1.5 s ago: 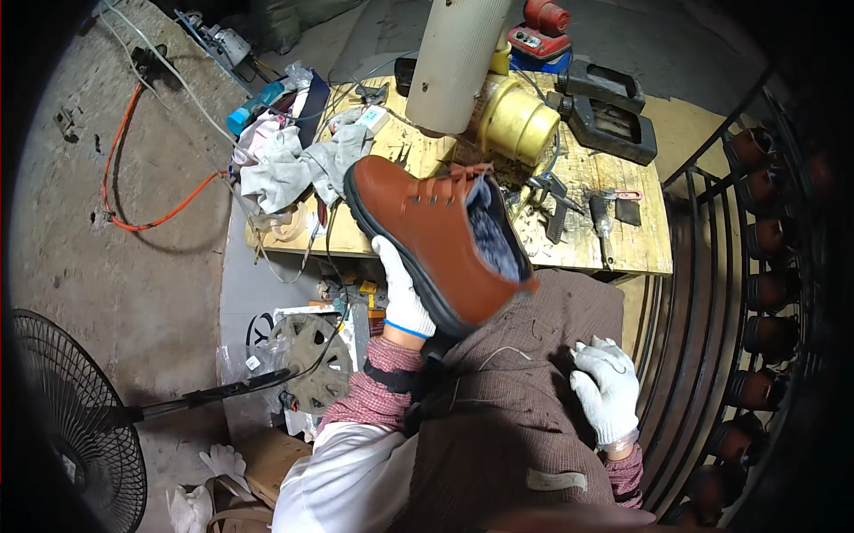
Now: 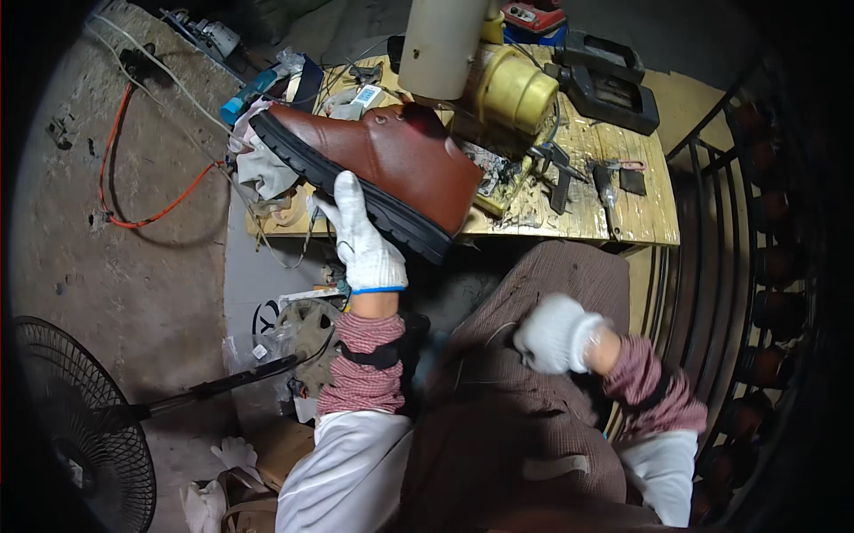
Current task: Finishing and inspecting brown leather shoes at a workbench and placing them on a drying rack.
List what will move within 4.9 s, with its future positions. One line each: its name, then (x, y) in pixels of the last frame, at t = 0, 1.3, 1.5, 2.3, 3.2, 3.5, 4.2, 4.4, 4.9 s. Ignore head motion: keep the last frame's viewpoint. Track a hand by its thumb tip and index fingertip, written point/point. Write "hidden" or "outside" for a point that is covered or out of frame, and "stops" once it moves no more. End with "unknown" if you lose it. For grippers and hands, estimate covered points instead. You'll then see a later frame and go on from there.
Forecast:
brown leather shoe: (374, 176) (487, 244) (489, 225) (430, 250) (463, 295) (473, 294) (549, 294) (533, 296) (535, 296)
left hand: (341, 176)/(321, 186) (451, 250)/(456, 224) (435, 216)/(460, 207) (415, 245)/(448, 232) (492, 322)/(509, 327) (513, 329)/(515, 327) (458, 349)/(470, 334) (464, 330)/(487, 312) (502, 317)/(535, 295)
right hand: (534, 351)/(542, 352) (529, 384)/(526, 369) (606, 314)/(609, 276) (531, 370)/(529, 321) (517, 245)/(528, 208) (566, 242)/(552, 220) (621, 252)/(600, 234) (615, 245)/(594, 229) (578, 300)/(597, 251)

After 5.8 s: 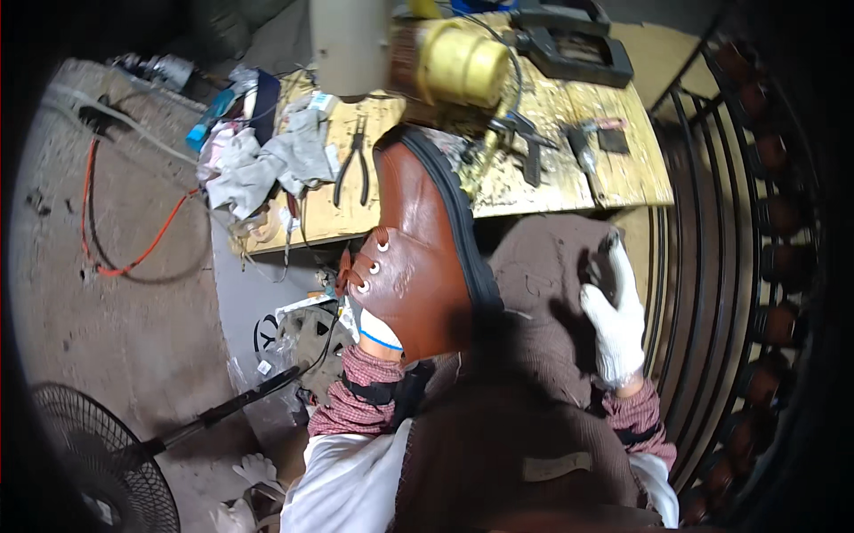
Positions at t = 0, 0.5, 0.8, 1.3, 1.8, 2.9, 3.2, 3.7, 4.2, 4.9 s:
brown leather shoe: (420, 251) (442, 266) (466, 262) (465, 260) (463, 256) (474, 255) stops
red-handled thread snips: (603, 124) (603, 124) (603, 124) (618, 107) (521, 245) (508, 255) (508, 252) stops
left hand: (424, 284)/(412, 263) (456, 307)/(457, 277) (466, 308)/(468, 284) (468, 301)/(469, 272) (464, 297)/(476, 264) (471, 301)/(474, 267) (475, 299)/(478, 269) (478, 301)/(480, 269) (478, 308)/(481, 275) unknown
right hand: (583, 291)/(611, 243) (601, 162)/(601, 134) (601, 127)/(600, 100) (622, 104)/(621, 93) (516, 260)/(529, 220) (509, 273)/(525, 221) (507, 267)/(524, 220) (508, 265)/(525, 229) stops

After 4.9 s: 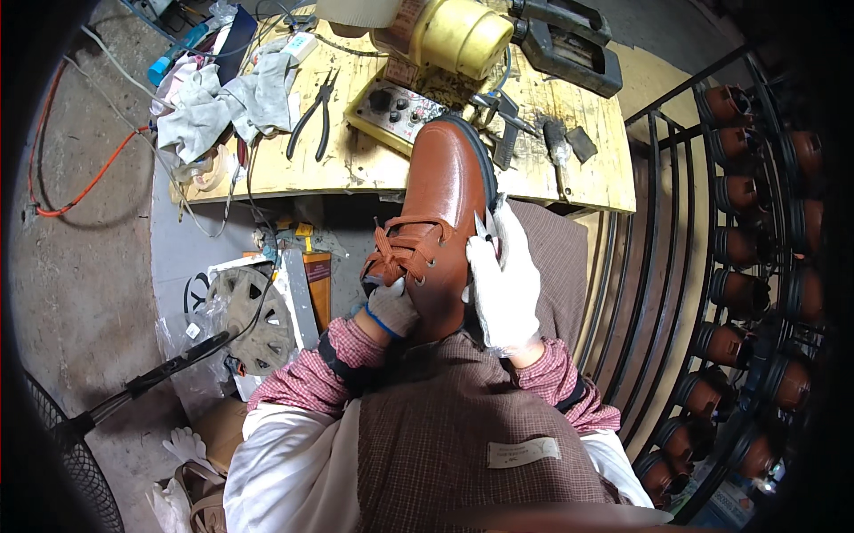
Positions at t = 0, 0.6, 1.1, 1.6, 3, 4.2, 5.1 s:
brown leather shoe: (431, 232) (431, 233) (412, 235) (418, 233) (424, 232) (437, 231) (481, 239)
red-handled thread snips: (486, 231) (529, 233) (563, 104) stops
metal spray gun with blue hose: (506, 123) (506, 123) (506, 116) (511, 244) (476, 273) (535, 246) (592, 255)
right hand: (476, 241)/(500, 208) (519, 245)/(537, 201) (513, 131)/(526, 113) (506, 259)/(496, 224) (477, 275)/(480, 268) (530, 261)/(514, 250) (595, 271)/(577, 263)

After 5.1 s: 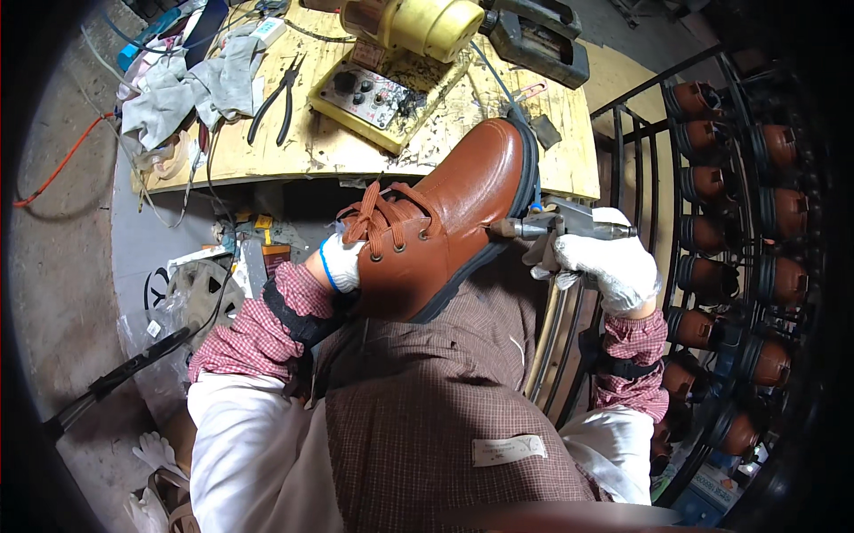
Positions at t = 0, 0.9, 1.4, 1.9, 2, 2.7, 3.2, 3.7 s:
brown leather shoe: (443, 224) (444, 223) (422, 224) (418, 207) (414, 206) (401, 206) stops
metal spray gun with blue hose: (563, 227) (568, 229) (544, 241) (473, 255) (457, 255) stops
left hand: (400, 252)/(426, 226) (406, 254)/(429, 224) (401, 263)/(420, 237) (387, 236)/(421, 228) (385, 243)/(409, 225) (394, 238)/(393, 219) (411, 242)/(407, 216) (420, 248)/(416, 215)
right hand: (564, 249)/(544, 243) (567, 248)/(548, 251) (547, 267)/(529, 259) (473, 270)/(492, 265) (460, 268)/(472, 256) (461, 247)/(470, 250) (466, 252)/(474, 253) (468, 255)/(476, 254)

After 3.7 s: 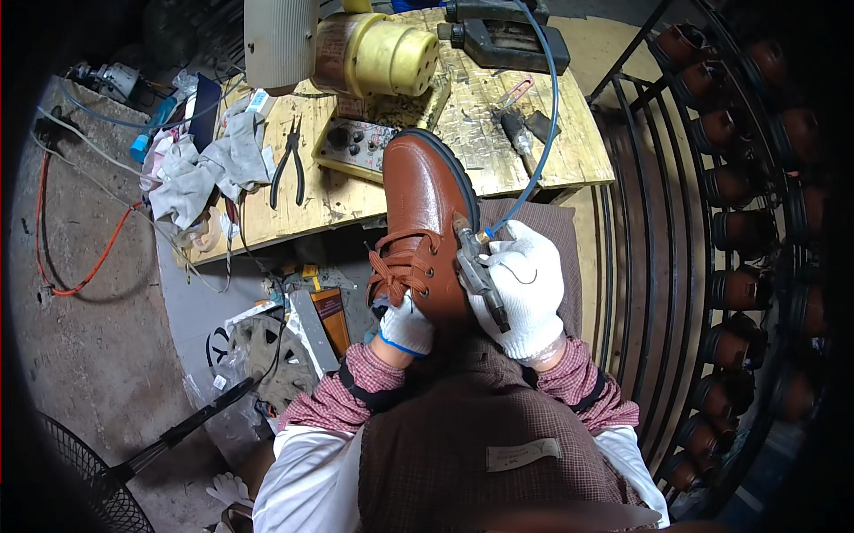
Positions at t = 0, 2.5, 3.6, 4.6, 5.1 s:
brown leather shoe: (424, 233) (399, 265) (512, 208) hidden hidden
metal spray gun with blue hose: (479, 273) (452, 111) stops
left hand: (447, 271)/(439, 241) (442, 303)/(445, 262) (471, 274)/(494, 244) (586, 323)/(605, 250) (595, 368)/(617, 302)
right hand: (485, 272)/(490, 270) (429, 304)/(418, 224) (496, 361)/(501, 335) unknown

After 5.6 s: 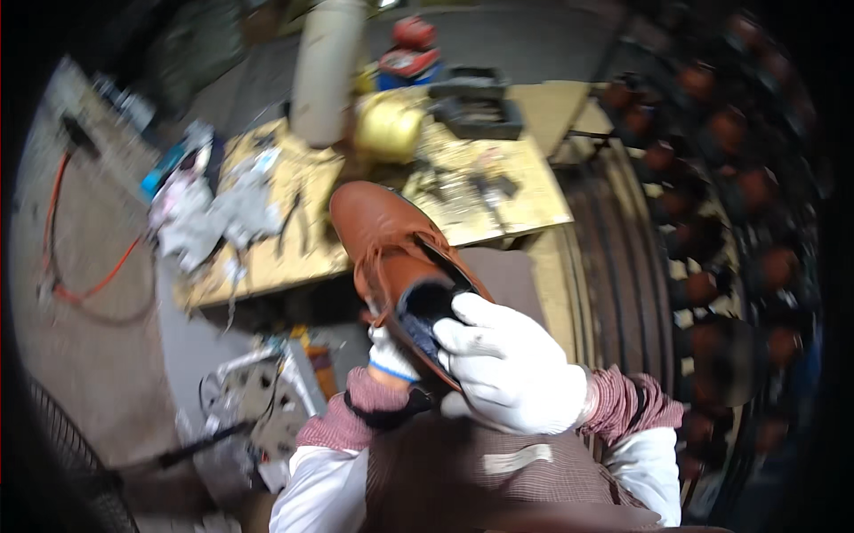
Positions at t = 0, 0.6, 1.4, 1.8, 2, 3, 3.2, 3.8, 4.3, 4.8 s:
brown leather shoe: (407, 277) (312, 231) (324, 233) (269, 183) (277, 182) (271, 202) (331, 282) hidden hidden hidden
left hand: (368, 304)/(415, 286) (272, 246)/(318, 221) (283, 237)/(296, 228) (255, 188)/(221, 207) (257, 176)/(226, 207) (241, 196)/(225, 216) (274, 297)/(313, 270) (500, 255)/(517, 246) (514, 246)/(525, 254) (512, 311)/(532, 269)
right hand: (464, 410)/(453, 375) (491, 346)/(494, 320) (497, 336)/(499, 315) (490, 323)/(494, 302) (458, 307)/(455, 279) (491, 336)/(490, 299) (439, 354)/(429, 297) unknown

